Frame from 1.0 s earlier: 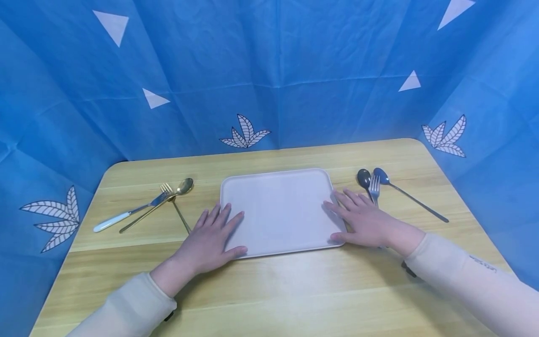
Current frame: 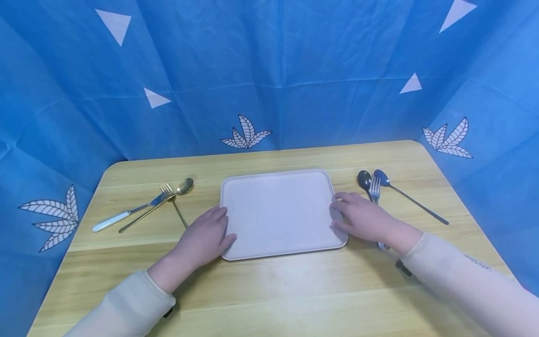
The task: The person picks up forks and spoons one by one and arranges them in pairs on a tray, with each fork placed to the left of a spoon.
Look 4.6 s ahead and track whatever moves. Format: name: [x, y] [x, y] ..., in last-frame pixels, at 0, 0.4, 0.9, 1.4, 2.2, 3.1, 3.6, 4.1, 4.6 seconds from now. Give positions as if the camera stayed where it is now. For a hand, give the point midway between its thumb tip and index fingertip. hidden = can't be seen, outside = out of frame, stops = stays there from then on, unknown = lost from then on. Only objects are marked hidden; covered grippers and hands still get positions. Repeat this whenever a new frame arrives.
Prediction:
left hand: [226, 228] [222, 225] [218, 224] [217, 226] [210, 214] [169, 197] [152, 195] [141, 200] [139, 207]

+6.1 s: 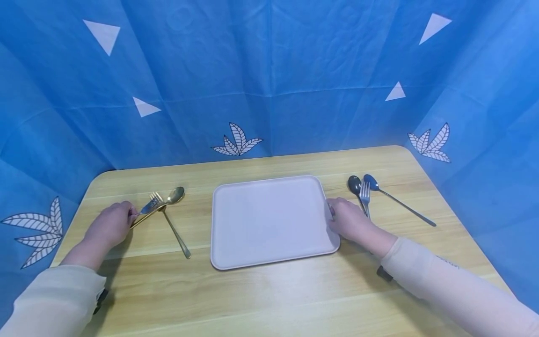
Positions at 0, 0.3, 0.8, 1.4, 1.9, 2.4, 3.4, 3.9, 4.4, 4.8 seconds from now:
fork with light blue handle: [121, 221] [122, 222] [123, 223] [122, 223] [122, 222] [130, 222] [151, 222] [163, 224] [174, 223] [182, 223]
left hand: [127, 217] [126, 216] [127, 216] [125, 218] [126, 215] [133, 215] [155, 219] [165, 219] [176, 219] [183, 218]

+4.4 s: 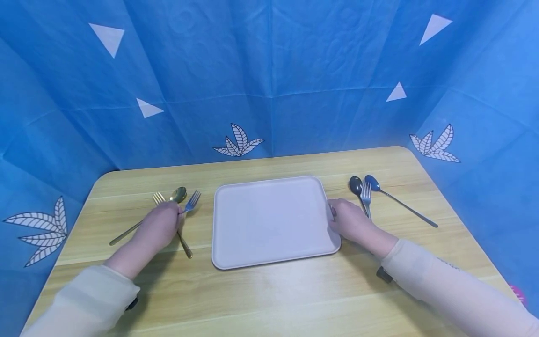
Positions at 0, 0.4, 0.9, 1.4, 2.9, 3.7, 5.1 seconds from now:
fork with light blue handle: [175, 222] [183, 222] [197, 221] [208, 222] [223, 223] [226, 224] [229, 224]
left hand: [177, 219] [185, 218] [197, 219] [206, 217] [218, 215] [221, 215] [223, 216]

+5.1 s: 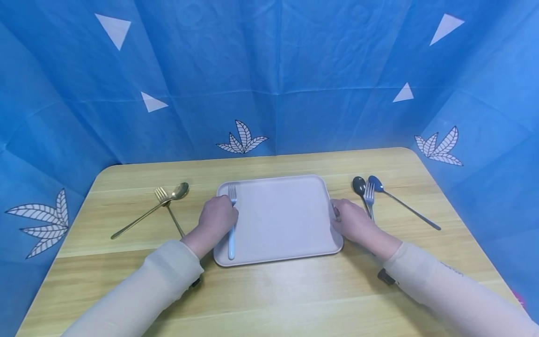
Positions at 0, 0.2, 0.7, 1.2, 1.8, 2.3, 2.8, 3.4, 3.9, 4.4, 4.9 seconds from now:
left hand: [226, 212] [226, 212] [227, 214] [220, 216] [209, 214] [194, 206] [175, 200] [161, 202] [155, 208] [153, 210] [153, 212]

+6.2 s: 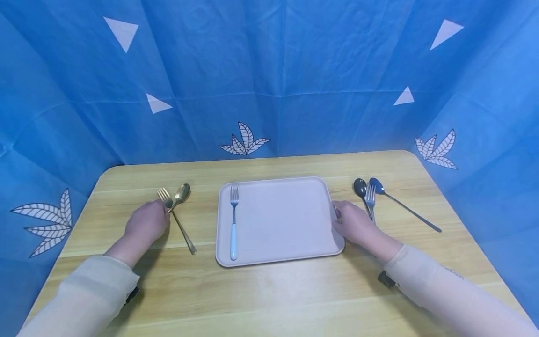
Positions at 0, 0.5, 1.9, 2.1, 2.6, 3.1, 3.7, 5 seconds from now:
long gold spoon: [159, 222] [164, 223] [179, 225] [183, 225] [197, 222] [210, 222] [220, 221] [237, 219]
left hand: [160, 216] [164, 220] [178, 223] [181, 222] [189, 219] [201, 218] [215, 217] [232, 214]

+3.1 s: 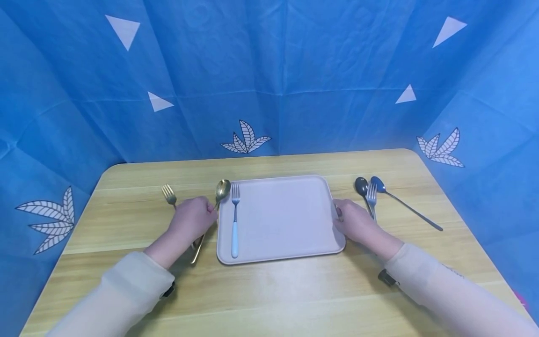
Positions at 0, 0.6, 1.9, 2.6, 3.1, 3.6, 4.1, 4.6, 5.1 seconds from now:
long gold spoon: [211, 220] [221, 219] [238, 217] [242, 216] stops
left hand: [202, 216] [216, 215] [232, 212] [236, 212] [238, 213] stops

